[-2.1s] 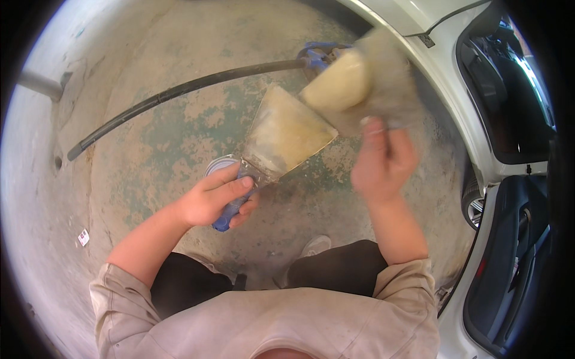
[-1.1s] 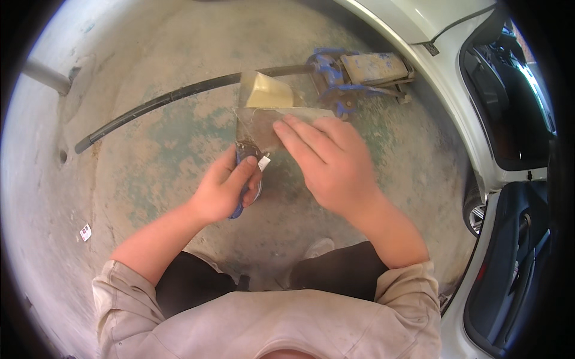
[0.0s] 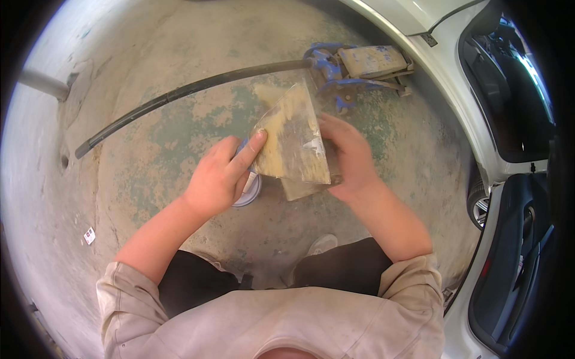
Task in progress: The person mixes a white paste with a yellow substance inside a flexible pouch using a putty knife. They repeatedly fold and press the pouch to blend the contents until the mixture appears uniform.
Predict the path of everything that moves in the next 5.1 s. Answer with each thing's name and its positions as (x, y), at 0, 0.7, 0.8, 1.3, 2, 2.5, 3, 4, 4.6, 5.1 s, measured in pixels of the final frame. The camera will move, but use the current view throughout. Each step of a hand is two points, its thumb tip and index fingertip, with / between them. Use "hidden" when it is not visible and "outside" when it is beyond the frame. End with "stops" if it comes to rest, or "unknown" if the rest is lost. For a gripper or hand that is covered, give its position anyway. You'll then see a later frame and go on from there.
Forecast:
blue-handled putty knife: (270, 149) (266, 150) (263, 150) (244, 134) (256, 150) (268, 159) (264, 144) (269, 165) (265, 164) (282, 184)
rectangular metal spreader blade: (299, 141) (301, 112) (303, 104) (281, 127) (298, 100) (290, 145) (353, 122) (370, 88) (346, 118) (340, 137)
left hand: (243, 167)/(264, 132) (249, 170)/(263, 174) (246, 173)/(260, 176) (245, 150)/(251, 150) (242, 169)/(254, 173) (246, 177)/(260, 130) (242, 173)/(255, 134) (250, 189)/(259, 193) (242, 190)/(255, 188) (249, 208)/(271, 213)
right hand: (321, 120)/(304, 115) (334, 131)/(317, 105) (339, 136)/(319, 111) (297, 157)/(280, 126) (330, 121)/(319, 99) (314, 132)/(297, 128) (374, 114)/(359, 102) (371, 128)/(376, 125) (355, 156)/(360, 148) (339, 151)/(309, 124)

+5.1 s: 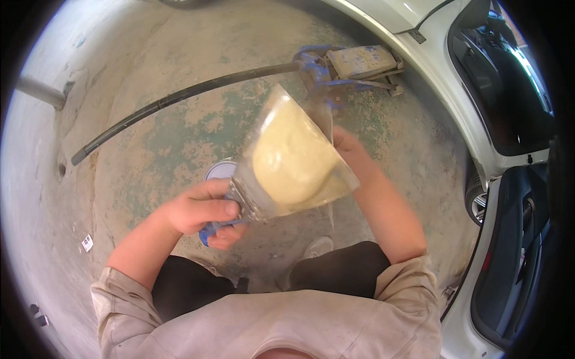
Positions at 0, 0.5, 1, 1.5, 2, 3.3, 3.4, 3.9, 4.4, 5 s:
blue-handled putty knife: (264, 183) (253, 160) (241, 142) (255, 167) (232, 142) (260, 163) (260, 163) (260, 155) (243, 152) (235, 143)
rectangular metal spreader blade: (322, 135) (347, 91) (292, 172) (356, 98) (304, 160) (294, 154) (297, 153) (371, 83) (299, 161) (364, 92)
left hand: (232, 206)/(254, 212) (235, 185)/(246, 189) (222, 165)/(240, 166) (235, 189)/(247, 194) (221, 164)/(233, 161) (239, 185)/(253, 145) (238, 185)/(253, 146) (244, 177)/(257, 182) (223, 183)/(243, 187) (218, 164)/(232, 170)
right hand: (321, 148)/(291, 123) (351, 130)/(351, 104) (310, 147)/(296, 137) (360, 131)/(365, 99) (331, 134)/(317, 128) (311, 134)/(296, 123) (317, 133)/(301, 121) (381, 105)/(382, 81) (319, 162)/(306, 149) (384, 110)/(381, 80)

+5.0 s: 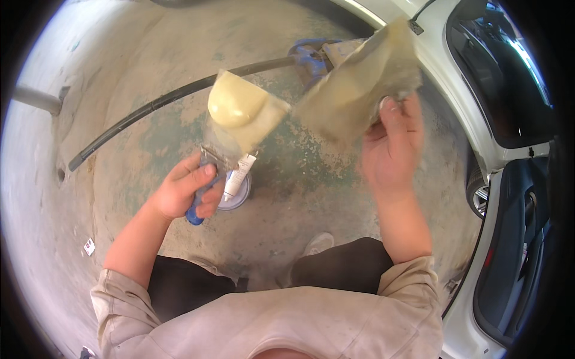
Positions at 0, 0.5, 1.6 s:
blue-handled putty knife: (228, 143) (240, 158) (252, 156)
rectangular metal spreader blade: (362, 86) (290, 125) (289, 153)
left hand: (211, 165)/(227, 171) (224, 181)/(234, 190) (239, 182)/(242, 138)
right hand: (384, 106)/(380, 73) (325, 149)/(312, 126) (309, 133)/(290, 122)

